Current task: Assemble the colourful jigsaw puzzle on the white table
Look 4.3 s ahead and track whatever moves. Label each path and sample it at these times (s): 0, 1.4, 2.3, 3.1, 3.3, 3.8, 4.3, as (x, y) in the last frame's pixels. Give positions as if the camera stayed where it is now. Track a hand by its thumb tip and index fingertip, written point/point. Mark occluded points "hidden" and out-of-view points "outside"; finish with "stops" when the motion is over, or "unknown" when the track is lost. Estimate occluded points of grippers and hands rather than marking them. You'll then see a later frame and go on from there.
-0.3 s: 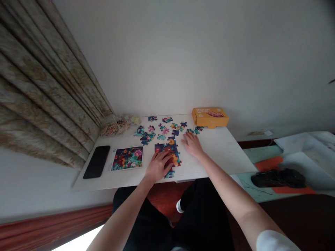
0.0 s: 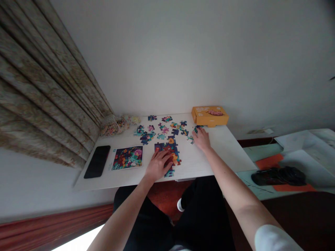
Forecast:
orange and teal jigsaw piece: (180, 128) (180, 128) (172, 122) (179, 127) (181, 151) (178, 166) hidden
right hand: (192, 133)/(194, 129) (189, 128)/(186, 126) (171, 126)/(171, 119) (177, 129)/(179, 123) (180, 149)/(180, 146) (177, 167)/(177, 164) (175, 176)/(171, 168)

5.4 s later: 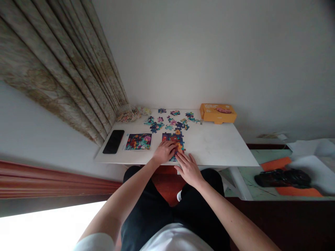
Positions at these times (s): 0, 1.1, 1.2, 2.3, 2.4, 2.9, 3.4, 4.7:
dark blue and teal jigsaw piece: (159, 126) (159, 126) (159, 126) hidden hidden (153, 129) (153, 128) (171, 130)
left hand: (174, 150)/(178, 147) (157, 129)/(159, 125) (157, 129)/(159, 125) (165, 123)/(165, 122) (165, 123)/(165, 122) (154, 132)/(152, 126) (154, 133)/(151, 125) (168, 134)/(172, 127)
right hand: (176, 165)/(173, 156) (189, 136)/(189, 136) (189, 136)/(189, 136) (189, 137)/(189, 135) (189, 137)/(189, 135) (189, 137)/(189, 135) (190, 137)/(189, 135) (174, 144)/(175, 137)

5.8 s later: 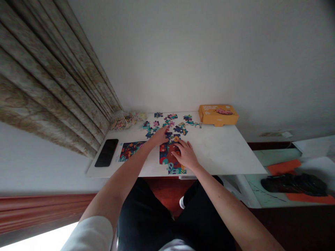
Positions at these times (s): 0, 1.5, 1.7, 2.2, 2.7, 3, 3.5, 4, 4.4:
pink and turquoise jigsaw piece: (171, 117) (171, 117) (171, 117) (171, 117) (171, 117) (171, 117) (173, 117) (184, 121) (188, 136)
left hand: (167, 139)/(169, 131) (173, 147)/(174, 140) (173, 147)/(175, 140) (174, 159)/(174, 147) (175, 159)/(175, 147) (175, 158)/(175, 149) (175, 159)/(175, 151) (172, 155)/(173, 149) (170, 153)/(172, 150)
right hand: (173, 151)/(173, 145) (174, 151)/(173, 145) (174, 150)/(174, 144) (178, 156)/(177, 148) (180, 149)/(179, 145) (176, 125)/(176, 122) (172, 119)/(173, 113) (181, 120)/(184, 118) (190, 134)/(193, 132)

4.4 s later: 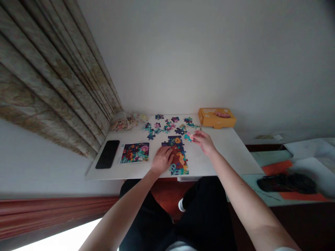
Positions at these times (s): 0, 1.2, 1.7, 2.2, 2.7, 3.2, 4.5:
pink and turquoise jigsaw piece: (190, 137) hidden (198, 130) stops
navy corner jigsaw piece: (178, 131) (178, 131) (179, 130) (179, 129) (172, 127) (165, 138) (165, 137)
left hand: (172, 155)/(174, 151) (173, 136)/(176, 135) (176, 132)/(182, 127) (176, 134)/(180, 128) (170, 130)/(170, 131) (161, 138)/(166, 136) (169, 149)/(169, 144)

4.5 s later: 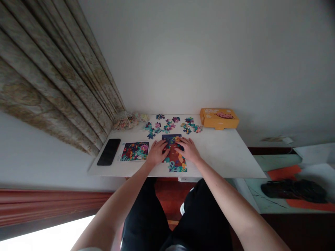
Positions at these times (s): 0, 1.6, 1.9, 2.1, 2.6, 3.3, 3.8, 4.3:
dark blue jigsaw piece with red marks: (189, 120) (188, 120) (187, 119) (189, 118) (186, 128) (174, 141) (178, 143) (188, 147)
left hand: (168, 149)/(168, 144) (171, 155)/(171, 146) (171, 155)/(171, 146) (170, 154)/(171, 146) (168, 146)/(169, 143) (176, 142)/(171, 138) (179, 142)/(177, 142) (181, 148)/(182, 145)
right hand: (175, 148)/(174, 142) (186, 123)/(187, 117) (184, 122)/(187, 120) (186, 117)/(188, 118) (184, 127)/(188, 127) (189, 130)/(191, 130) (185, 141)/(184, 140) (187, 147)/(189, 148)

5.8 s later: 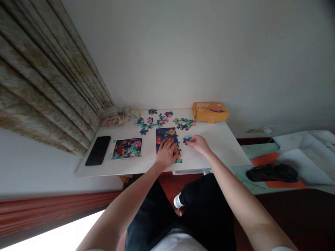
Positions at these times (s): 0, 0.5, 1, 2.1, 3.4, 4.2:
dark blue jigsaw piece with red marks: (187, 140) (189, 145) (188, 144) (182, 141) (179, 142) (179, 142)
right hand: (186, 142)/(190, 144) (188, 146)/(184, 137) (193, 148)/(184, 141) (183, 145)/(179, 137) (181, 147)/(178, 142) (182, 147)/(179, 144)

